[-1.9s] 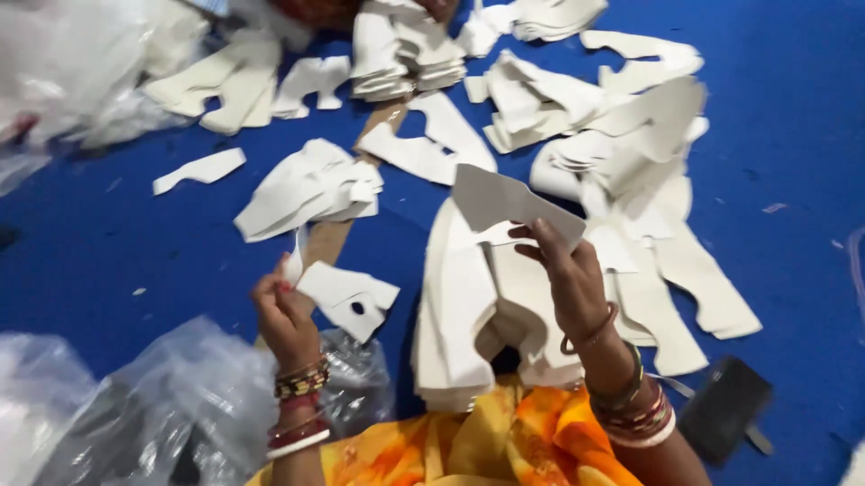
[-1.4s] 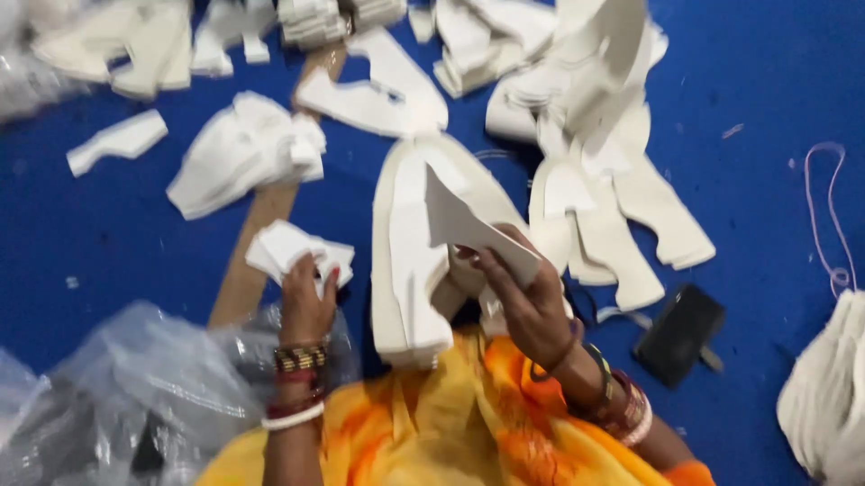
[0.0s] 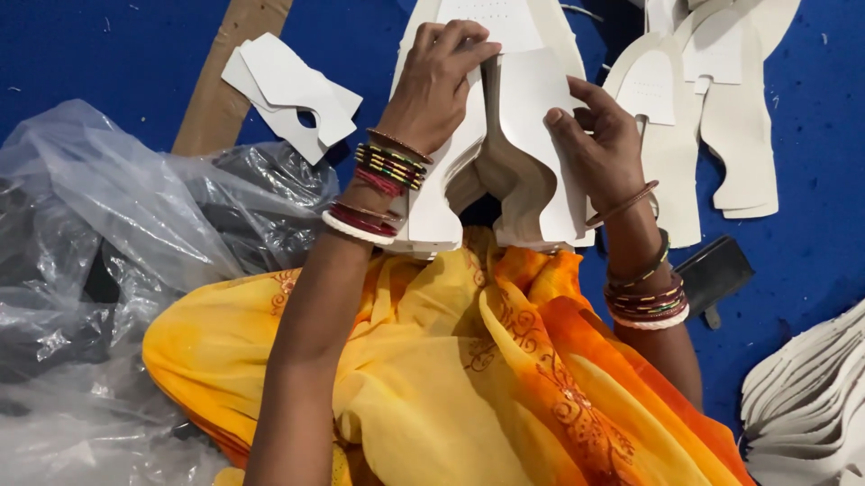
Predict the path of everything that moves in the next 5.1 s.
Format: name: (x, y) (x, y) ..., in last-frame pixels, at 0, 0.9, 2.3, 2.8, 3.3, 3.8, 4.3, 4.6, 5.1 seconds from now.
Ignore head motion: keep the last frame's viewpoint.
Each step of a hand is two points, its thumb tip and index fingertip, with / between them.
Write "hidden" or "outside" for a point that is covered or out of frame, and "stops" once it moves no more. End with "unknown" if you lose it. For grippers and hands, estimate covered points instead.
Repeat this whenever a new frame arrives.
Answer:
white curved shoe side piece: (541, 128) (535, 125) (532, 116) (550, 117) (571, 123) (569, 129) (572, 129) (572, 129) (699, 244)
left hand: (461, 73)/(496, 46) (464, 76)/(495, 48) (505, 121)/(499, 44) (511, 125)/(502, 43) (511, 121)/(501, 52) (509, 123)/(503, 53) (509, 122)/(503, 53) (510, 123)/(504, 53) (515, 127)/(514, 50)
right hand: (549, 113)/(560, 80) (550, 108)/(561, 68) (552, 101)/(562, 63) (546, 134)/(585, 59) (580, 187)/(589, 145) (574, 190)/(607, 145) (574, 185)/(609, 162) (572, 185)/(601, 157) (554, 207)/(570, 150)

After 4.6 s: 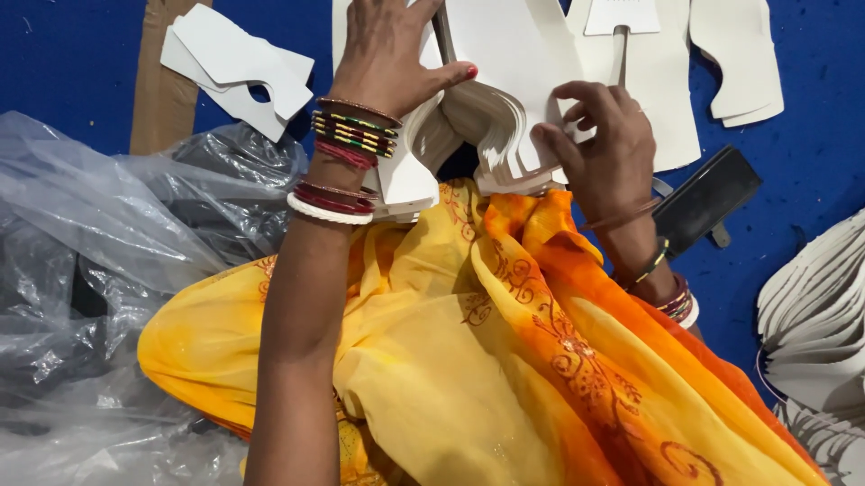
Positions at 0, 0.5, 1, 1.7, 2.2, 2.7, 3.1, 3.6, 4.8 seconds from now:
white curved shoe side piece: (508, 61) (666, 169) (666, 169) (666, 169) (666, 169) (666, 169) hidden hidden hidden
white curved shoe side piece: (242, 54) (242, 54) (242, 54) (242, 54) (242, 54) (242, 54) (242, 54) (226, 30) (249, 52)
cream shoe upper with white toe patch: (632, 57) (632, 57) (632, 57) (648, 90) (705, 42) (536, 15) (453, 34) stops
left hand: (467, 68)/outside (474, 71)/outside (606, 77)/outside (644, 115)/outside (609, 56)/outside (360, 54)/outside (271, 73)/(247, 54) (330, 82)/(244, 40) (321, 135)/(289, 108)
right hand: (541, 126)/(567, 87) (524, 152)/(533, 86) (509, 220)/(547, 149) (679, 112)/(718, 89) (813, 28)/(812, 18) unknown

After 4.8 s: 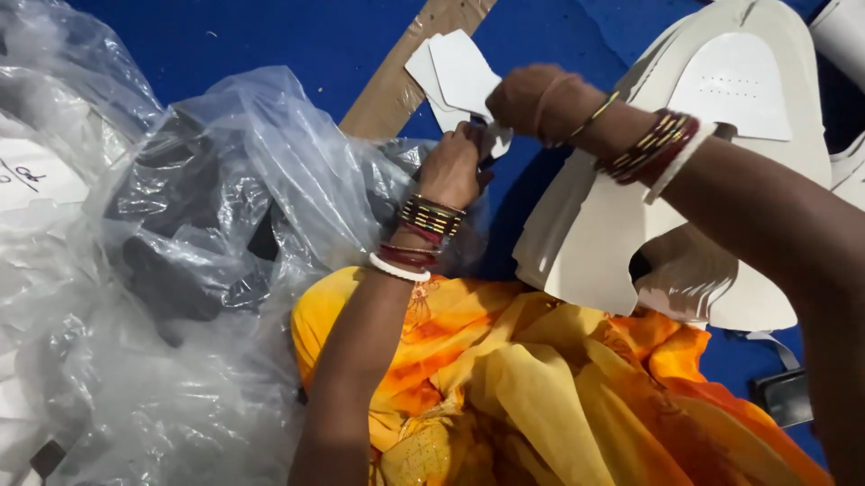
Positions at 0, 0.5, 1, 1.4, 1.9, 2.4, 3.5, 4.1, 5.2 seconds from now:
white curved shoe side piece: (469, 81) (532, 37) outside (622, 26) outside outside (749, 217) (740, 213) (714, 208)
white curved shoe side piece: hidden hidden hidden (558, 79) (509, 24) (498, 107) (459, 106) stops
left hand: (488, 176)/(475, 141) (482, 161)/(465, 139) (502, 139)/(482, 118) (551, 95)/(542, 24) (422, 59)/(438, 62) (452, 94)/(432, 105) (804, 365)/(863, 212) (662, 213)/(742, 117) (653, 222)/(740, 92)

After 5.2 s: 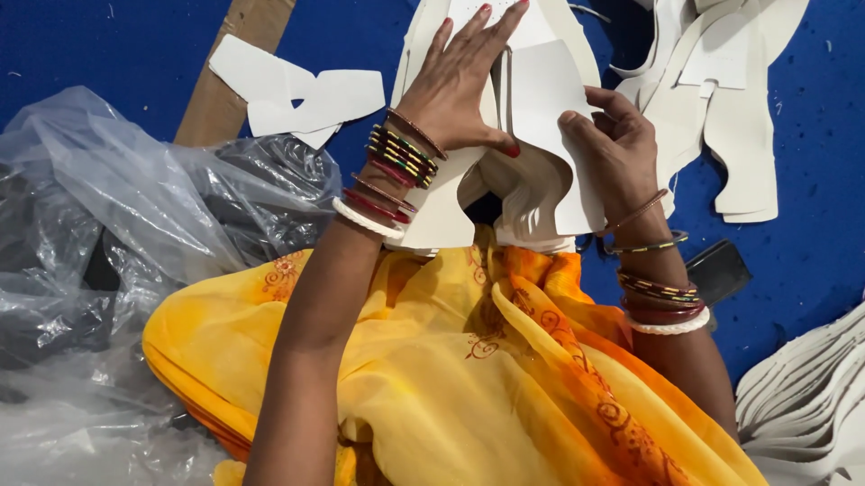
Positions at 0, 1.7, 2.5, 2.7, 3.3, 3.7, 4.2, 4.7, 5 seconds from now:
white curved shoe side piece: (551, 121) (577, 139) (577, 141) (577, 142) (578, 136) (540, 114) stops
white curved shoe side piece: (324, 100) (324, 100) (324, 100) (324, 100) (324, 100) (324, 100) (324, 100) (350, 84) (352, 81)
left hand: (511, 150)/(518, 9) (539, 120)/(531, 55) (534, 121)/(517, 76) (536, 120)/(520, 73) (543, 124)/(538, 50) (540, 132)/(530, 48) (504, 139)/(493, 32) (343, 115)/(325, 81) (344, 111)/(332, 81)
right hand: (567, 117)/(576, 96) (609, 195)/(599, 188) (600, 209)/(596, 193) (602, 208)/(599, 194) (571, 224)/(610, 197) (533, 228)/(584, 153) (514, 126)/(548, 53) (496, 117)/(520, 41) (500, 116)/(530, 37)

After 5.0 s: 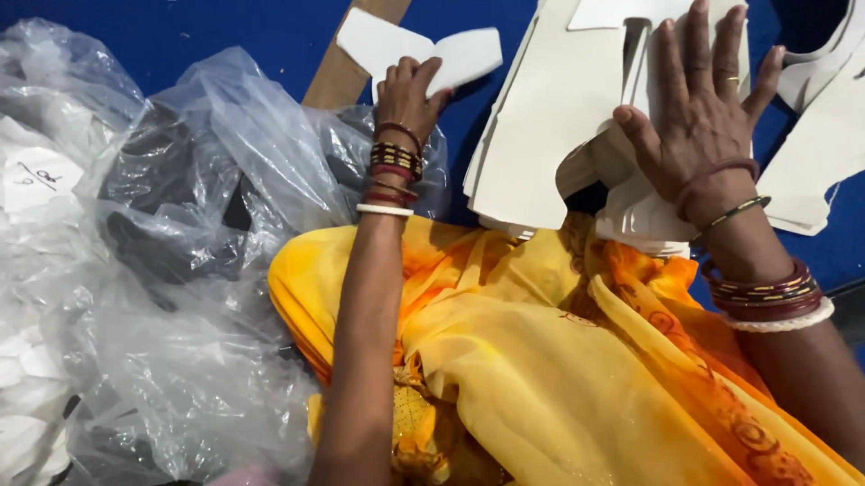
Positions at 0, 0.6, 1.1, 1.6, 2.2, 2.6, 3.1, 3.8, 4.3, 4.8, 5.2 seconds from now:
white curved shoe side piece: (453, 61) (534, 85) (554, 121) (556, 129) (551, 128) (557, 129) (568, 126) (566, 135) (568, 136) (565, 130) (606, 109)
left hand: (441, 91)/(434, 61) (505, 82)/(505, 69) (527, 119)/(527, 72) (530, 131)/(528, 85) (526, 131)/(523, 86) (531, 134)/(524, 90) (533, 183)/(530, 81) (526, 198)/(537, 100) (528, 188)/(542, 109) (523, 194)/(518, 153) (626, 150)/(589, 50)
right hand: (615, 106)/(660, 21) (645, 101)/(672, 35) (656, 110)/(679, 43) (651, 114)/(671, 47) (640, 112)/(665, 60) (633, 114)/(652, 54) (615, 90)/(617, 86) unknown

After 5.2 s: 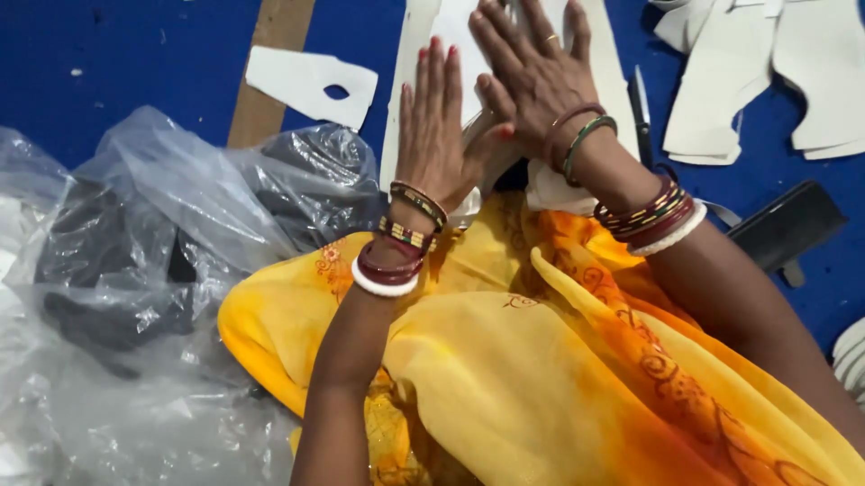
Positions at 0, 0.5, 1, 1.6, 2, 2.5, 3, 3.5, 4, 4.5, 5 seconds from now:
cream shoe upper with white toe patch: (773, 34) (773, 34) (773, 34) (781, 49) (558, 21) (478, 126) (473, 129) (452, 121) (485, 30) (477, 37) (477, 37)
left hand: (512, 124)/(450, 41) (515, 193)/(457, 110) (502, 214)/(458, 143) (434, 157)/(444, 122) (463, 146)/(463, 64) (443, 201)/(457, 176) (444, 213)/(461, 173) (385, 134)/(415, 157) (425, 63)/outside (390, 71)/(351, 38) (308, 71)/(257, 84)
right hand: (486, 77)/(475, 11) (452, 60)/(436, 5) (505, 19)/outside (752, 65)/(755, 65) (466, 228)/(471, 150) (404, 189)/(371, 141) (443, 168)/(433, 160) (590, 170)/(592, 111) (567, 14)/outside (500, 8)/outside (463, 53)/outside

